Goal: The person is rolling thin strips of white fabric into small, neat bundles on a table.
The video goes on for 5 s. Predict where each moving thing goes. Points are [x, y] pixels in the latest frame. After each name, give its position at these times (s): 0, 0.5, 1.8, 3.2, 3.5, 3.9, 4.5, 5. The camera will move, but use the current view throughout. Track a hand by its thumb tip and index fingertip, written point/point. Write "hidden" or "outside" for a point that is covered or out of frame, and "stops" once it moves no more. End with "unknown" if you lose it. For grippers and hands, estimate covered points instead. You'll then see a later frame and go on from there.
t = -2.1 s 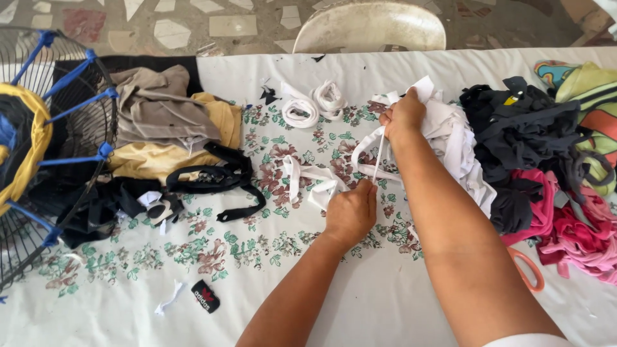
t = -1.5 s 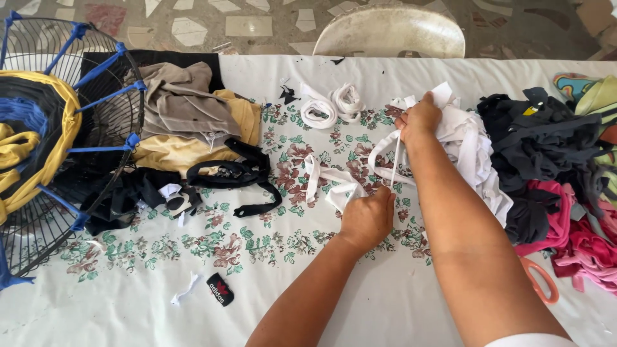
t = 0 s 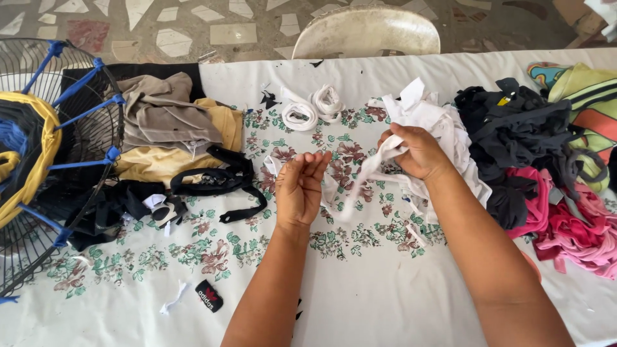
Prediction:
long white fabric strip: [362, 175] [371, 175] [363, 170] [311, 181] [320, 178] [344, 179] [367, 167] [358, 169]
left hand: [298, 158]/[306, 158] [378, 196]/[384, 188] [347, 173]/[351, 197] [362, 178]/[322, 147] [364, 173]/[360, 157] [346, 172]/[351, 171] [369, 176]/[362, 194] [373, 184]/[363, 203]
right hand: [389, 129]/[384, 144] [379, 112]/[375, 142] [395, 100]/[400, 119] [332, 132]/[340, 146] [342, 137]/[357, 154] [336, 149]/[356, 158] [394, 86]/[394, 105] [389, 89]/[383, 104]

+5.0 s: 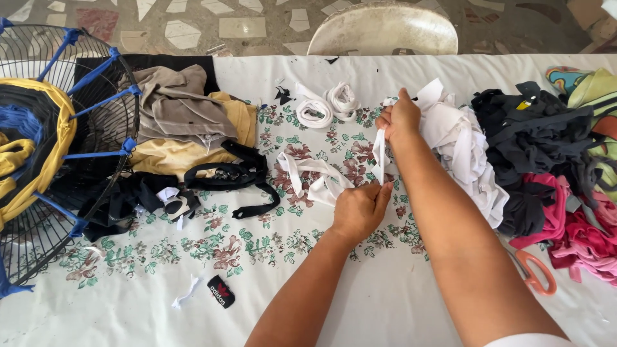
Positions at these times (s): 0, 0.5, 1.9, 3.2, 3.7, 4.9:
long white fabric strip: [371, 169] [373, 170] [355, 175] [352, 171] [347, 177] [354, 167]
left hand: [391, 185]/[378, 204] [386, 186]/[378, 205] [354, 157]/[359, 175] [378, 164]/[372, 197] [363, 157]/[366, 189] [368, 162]/[369, 169]
right hand: [404, 87]/[398, 102] [409, 87]/[398, 99] [374, 146]/[380, 160] [412, 94]/[411, 100] [409, 89]/[406, 92] [369, 135]/[360, 136]

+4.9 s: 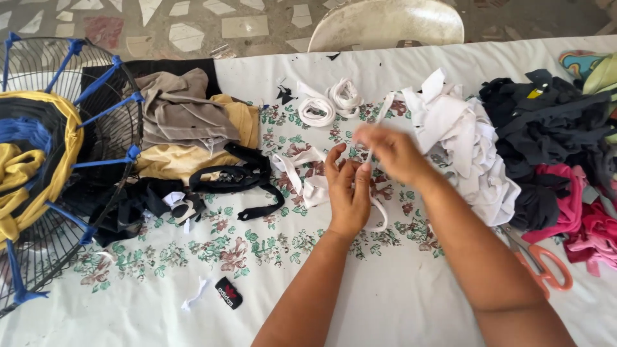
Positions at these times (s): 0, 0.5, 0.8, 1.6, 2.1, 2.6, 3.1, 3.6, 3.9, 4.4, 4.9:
long white fabric strip: [352, 172] [372, 170] [331, 172] [368, 173] [359, 183] [358, 188] [357, 199] [358, 206] [358, 194] [357, 184] [359, 176]
left hand: [366, 166]/[368, 172] [366, 171]/[376, 184] [363, 176]/[364, 185] [363, 173]/[359, 168] [369, 185]/[367, 159] [349, 184]/[363, 178] [345, 170]/[353, 164] [357, 178]/[359, 170] [357, 168]/[357, 166] [362, 173]/[360, 174] [366, 175]/[362, 174]
right hand: [365, 139]/[357, 139] [454, 102]/[449, 115] [351, 168]/[351, 164] [383, 159]/[384, 174] [363, 186]/[364, 189] [384, 144]/[385, 133] [351, 175]/[351, 163] [343, 178]/[350, 164] [374, 168]/[378, 184] [371, 167]/[374, 187] [385, 158]/[376, 183]

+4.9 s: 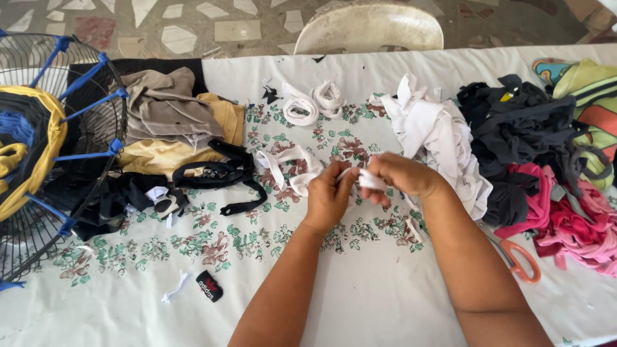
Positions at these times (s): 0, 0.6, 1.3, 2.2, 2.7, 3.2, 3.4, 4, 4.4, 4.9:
long white fabric strip: [349, 175] [360, 157] [369, 154] [389, 183] [387, 179] [358, 167] [379, 179] [381, 177] [370, 170] [389, 156]
left hand: [356, 174]/[352, 173] [351, 173]/[354, 170] [368, 183]/[359, 185] [391, 200]/[383, 209] [384, 198]/[381, 199] [353, 169]/[347, 178] [384, 192]/[371, 195] [384, 194]/[378, 201] [363, 177]/[359, 187] [337, 163]/[339, 172]
right hand: [374, 157]/[365, 182] [425, 121]/[353, 153] [417, 114]/[380, 118] [426, 110]/[422, 123] [423, 106]/[417, 117] [372, 157]/[389, 172] [385, 126]/[392, 146] [380, 124]/[390, 143] [386, 122]/[397, 140] [414, 143]/[417, 175]

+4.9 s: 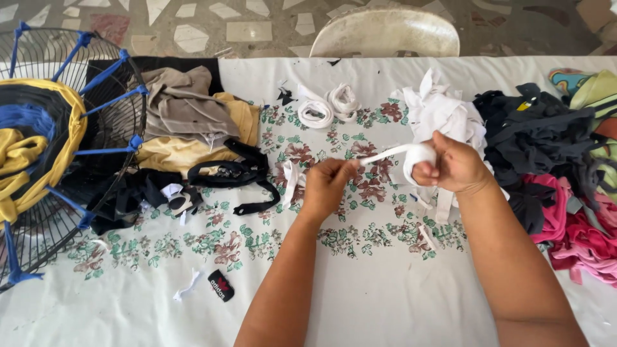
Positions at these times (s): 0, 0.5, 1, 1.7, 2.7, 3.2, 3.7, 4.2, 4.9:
long white fabric strip: [405, 156] [395, 150] [390, 158] [386, 153] [400, 133] [396, 146] [388, 156] [389, 163] [393, 162]
left hand: [352, 161]/[353, 170] [391, 179]/[386, 193] [387, 180]/[391, 194] [382, 179]/[385, 191] [363, 183]/[373, 181] [368, 189]/[378, 190] [360, 164]/[371, 179] [376, 175]/[382, 203] [409, 194]/[407, 217]
right hand: [432, 144]/[432, 176] [409, 131]/[396, 127] [391, 117]/[398, 128] [386, 116]/[394, 129] [467, 113]/[395, 109] [388, 137]/[397, 141] [388, 139]/[402, 152] [389, 127]/[397, 142] [391, 125]/[400, 140]

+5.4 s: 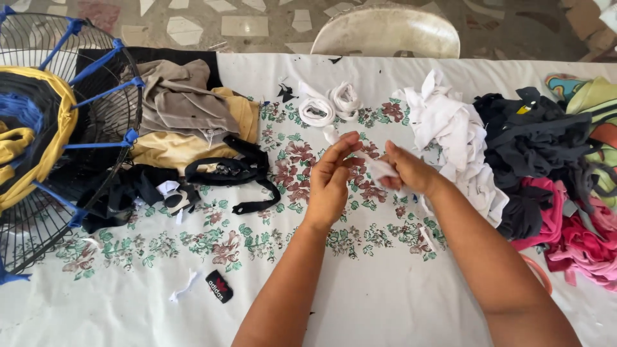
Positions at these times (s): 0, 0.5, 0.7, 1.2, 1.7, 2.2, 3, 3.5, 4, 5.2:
long white fabric strip: [381, 172] [383, 162] [392, 160] [375, 170] [372, 173] [337, 161] [359, 155] [352, 153] [301, 121] [289, 122]
left hand: [347, 167]/[357, 138] [357, 167]/[369, 160] [369, 172]/[370, 162] [356, 169]/[369, 165] [357, 171]/[367, 161] [331, 158]/[343, 148] [355, 165]/[345, 150] [342, 157]/[333, 147] [301, 134]/[285, 129] [364, 159]/[363, 164]
right hand: [393, 141]/[388, 177] [429, 129]/[398, 176] [440, 127]/[409, 173] [392, 162]/[359, 159] [369, 170]/[358, 167] [387, 155]/[379, 153] [368, 161]/[364, 138] [368, 162]/[361, 135] [373, 160]/[371, 133] [394, 148]/[393, 147]

